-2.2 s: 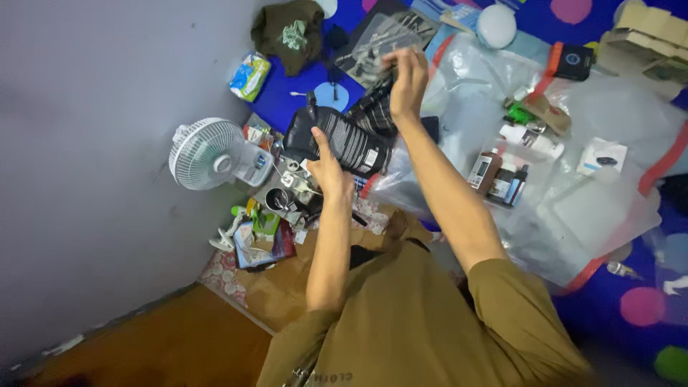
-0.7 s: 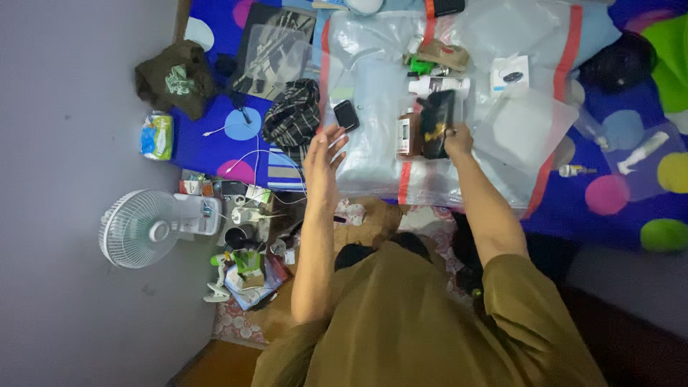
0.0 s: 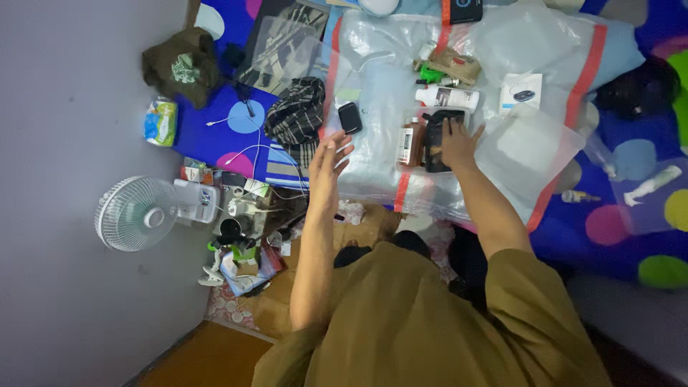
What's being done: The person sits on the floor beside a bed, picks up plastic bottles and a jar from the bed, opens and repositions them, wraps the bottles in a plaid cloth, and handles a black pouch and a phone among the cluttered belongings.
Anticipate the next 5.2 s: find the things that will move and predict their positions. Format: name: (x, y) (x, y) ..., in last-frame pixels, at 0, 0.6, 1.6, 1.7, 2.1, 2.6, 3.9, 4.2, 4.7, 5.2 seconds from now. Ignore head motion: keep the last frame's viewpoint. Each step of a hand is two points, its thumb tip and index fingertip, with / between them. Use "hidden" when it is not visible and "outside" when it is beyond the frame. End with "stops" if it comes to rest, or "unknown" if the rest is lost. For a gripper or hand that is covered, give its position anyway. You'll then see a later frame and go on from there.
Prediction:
black pouch with gold print: (442, 141) (443, 138) (449, 134) (449, 135) (470, 123) stops
black earbud charging case: (350, 118) (350, 118) (350, 118) (350, 118) (350, 118) (350, 118) (345, 104) (325, 85) (267, 132) (238, 171)
left hand: (331, 142)/(343, 132) (329, 149)/(340, 139) (310, 158)/(321, 146) (304, 158)/(317, 146) (301, 186)/(300, 154) (207, 206)/(225, 167) (241, 122)/(251, 114) (259, 120)/(261, 117) (265, 132)/(266, 134) (231, 172)/(236, 166)
right hand: (438, 153)/(448, 117) (446, 147)/(452, 120) (433, 133)/(453, 103) (425, 133)/(443, 107) (297, 196)/(286, 173) (279, 268)/(264, 238) (335, 105)/(345, 104) (325, 97)/(323, 88) (308, 97)/(306, 83) (306, 101)/(303, 94)

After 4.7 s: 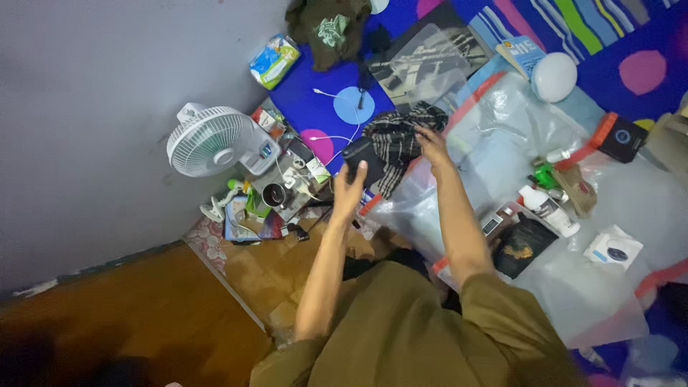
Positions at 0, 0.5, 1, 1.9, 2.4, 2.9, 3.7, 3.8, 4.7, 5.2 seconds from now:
black plaid cloth: (402, 138) (395, 146) (394, 193) outside outside outside outside outside outside outside
black earbud charging case: (362, 161) (319, 187) (313, 240) outside outside outside outside outside outside outside
left hand: (364, 163)/(358, 159) (316, 187)/(320, 179) (308, 239)/(320, 229) outside outside outside outside outside outside outside
right hand: (409, 142)/(414, 127) (408, 148)/(408, 139) (425, 180)/(422, 175) outside outside outside outside outside outside outside

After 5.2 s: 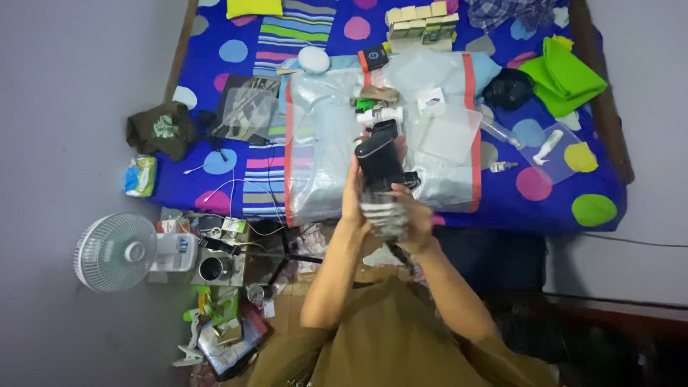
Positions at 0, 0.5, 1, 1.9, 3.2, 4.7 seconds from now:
black plaid cloth: (387, 215) (432, 197) (475, 194) (469, 192) (349, 213) (395, 230)
black earbud charging case: (380, 163) (407, 204) (420, 195) (438, 184) (338, 227) (364, 181)
left hand: (350, 153)/(386, 136) (419, 222)/(407, 201) (424, 201)/(409, 159) (454, 197)/(451, 183) (349, 257)/(346, 242) (371, 188)/(378, 188)
right hand: (392, 222)/(396, 198) (436, 172)/(431, 171) (488, 176)/(467, 160) (452, 200)/(455, 185) (360, 232)/(351, 195) (379, 196)/(380, 183)

